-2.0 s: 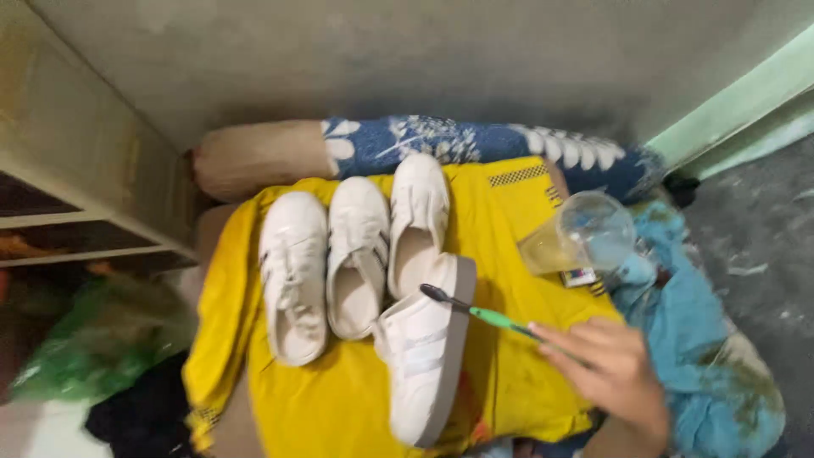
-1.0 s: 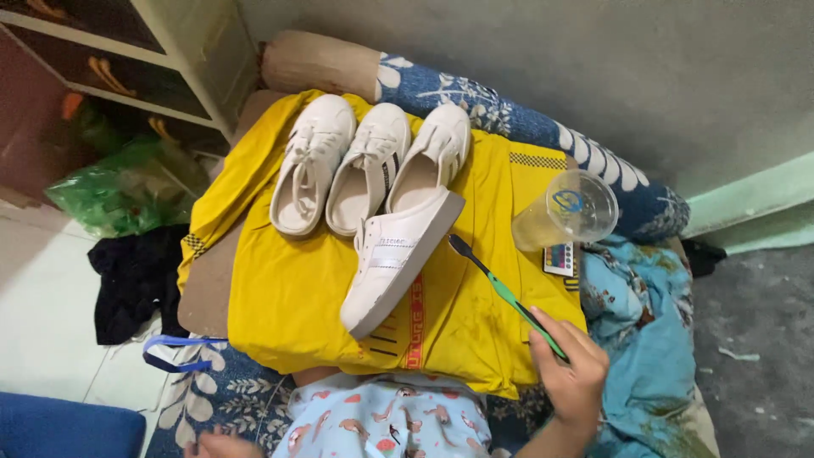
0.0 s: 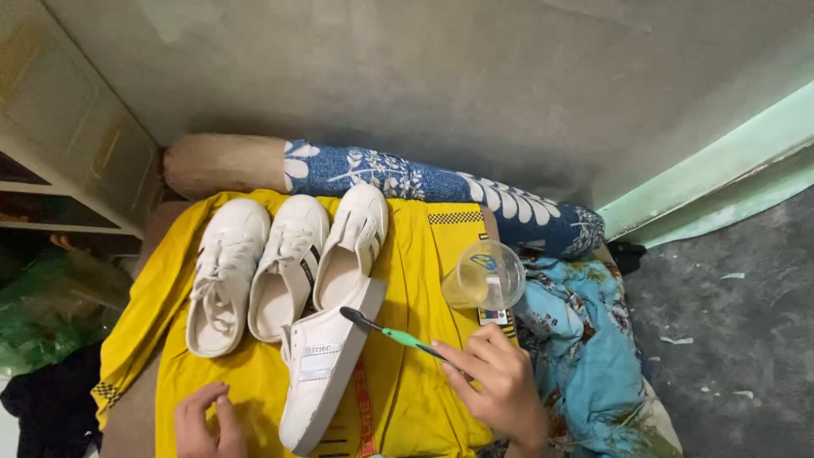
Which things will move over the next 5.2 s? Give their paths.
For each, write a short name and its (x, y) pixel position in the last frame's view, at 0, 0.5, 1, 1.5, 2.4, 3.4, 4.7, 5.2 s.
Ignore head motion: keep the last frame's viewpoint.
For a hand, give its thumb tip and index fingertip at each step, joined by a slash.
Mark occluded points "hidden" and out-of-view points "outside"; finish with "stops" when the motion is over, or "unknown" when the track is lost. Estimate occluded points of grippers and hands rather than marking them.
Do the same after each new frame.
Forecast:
green and black toothbrush: (402, 337) (414, 328) (389, 343) (405, 392) (393, 365) (398, 376) (392, 385) (385, 382)
left hand: (219, 393)/(223, 387) (253, 358)/(264, 340) outside/(171, 426) (256, 360)/(265, 348) (279, 328)/(289, 319) (287, 335)/(294, 320) (287, 341)/(291, 328) (283, 340)/(290, 329)
right hand: (442, 361)/(435, 341) (455, 342)/(440, 323) (428, 369)/(422, 346) (442, 429)/(433, 405) (432, 382)/(419, 363) (421, 399)/(416, 382) (415, 409)/(411, 391) (411, 405)/(406, 384)

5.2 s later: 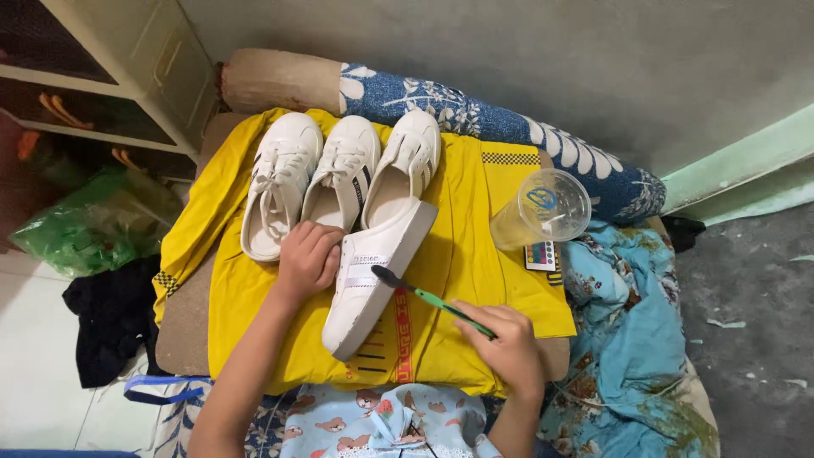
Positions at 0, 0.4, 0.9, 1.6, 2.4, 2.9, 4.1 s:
green and black toothbrush: (431, 299) (444, 287) (461, 294) (453, 288) (456, 293) (451, 308) (458, 291)
right hand: (455, 324)/(452, 303) (466, 311)/(469, 293) (480, 318)/(481, 302) (470, 315)/(476, 288) (474, 314)/(472, 298) (468, 328)/(465, 314) (475, 314)/(476, 301)

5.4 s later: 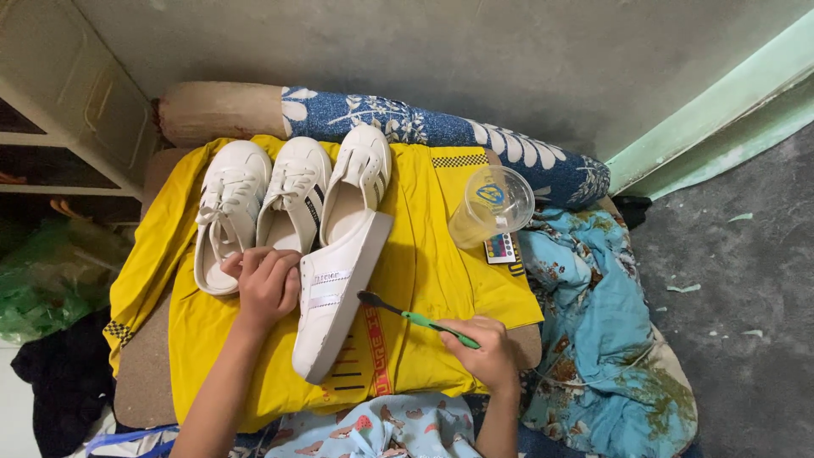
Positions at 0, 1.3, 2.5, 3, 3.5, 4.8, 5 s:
green and black toothbrush: (418, 319) (403, 317) (460, 317) (432, 294) (454, 286) (449, 294) (440, 312)
white slip-on sneaker with pale stripes: (337, 294) (338, 295) (387, 286) (377, 293) stops
left hand: (291, 266)/(297, 260) (296, 266)/(300, 258) (358, 246)/(353, 261) (350, 253)/(351, 259) (344, 249)/(355, 247) stops
right hand: (441, 333)/(436, 323) (426, 333)/(424, 319) (479, 339)/(477, 328) (453, 318)/(455, 303) (470, 311)/(474, 302) (471, 316)/(467, 307) (461, 327)/(457, 316)

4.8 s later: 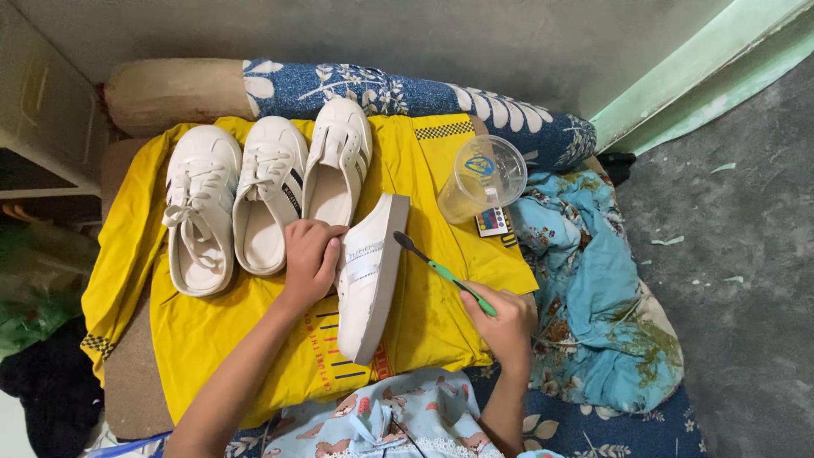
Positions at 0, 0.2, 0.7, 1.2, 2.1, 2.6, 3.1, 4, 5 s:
green and black toothbrush: (444, 272) (436, 292) (442, 276) (436, 284) (444, 284) (441, 274) (447, 265) (444, 258) (439, 270)
right hand: (468, 293)/(464, 284) (459, 305)/(454, 295) (465, 294)/(459, 285) (457, 300)/(455, 290) (460, 300)/(462, 294) (462, 281)/(459, 277) (468, 273)/(463, 270) (461, 273)/(466, 250) (456, 282)/(453, 274)

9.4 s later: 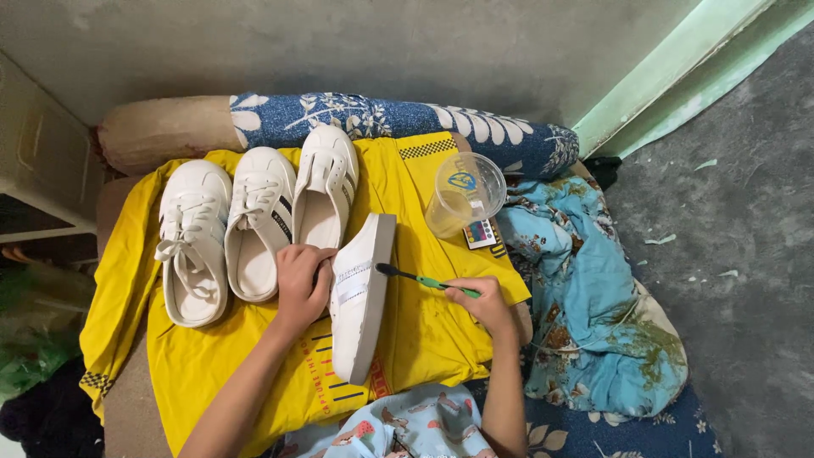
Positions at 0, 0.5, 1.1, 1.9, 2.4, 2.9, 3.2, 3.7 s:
green and black toothbrush: (429, 281) (428, 285) (427, 287) (428, 280) (428, 306) (428, 290) (429, 291) (428, 280)
right hand: (446, 292)/(444, 287) (442, 294)/(442, 291) (440, 291)/(458, 309) (441, 287)/(465, 305) (436, 305)/(461, 319) (441, 296)/(460, 310) (440, 295)/(459, 311) (443, 291)/(454, 303)

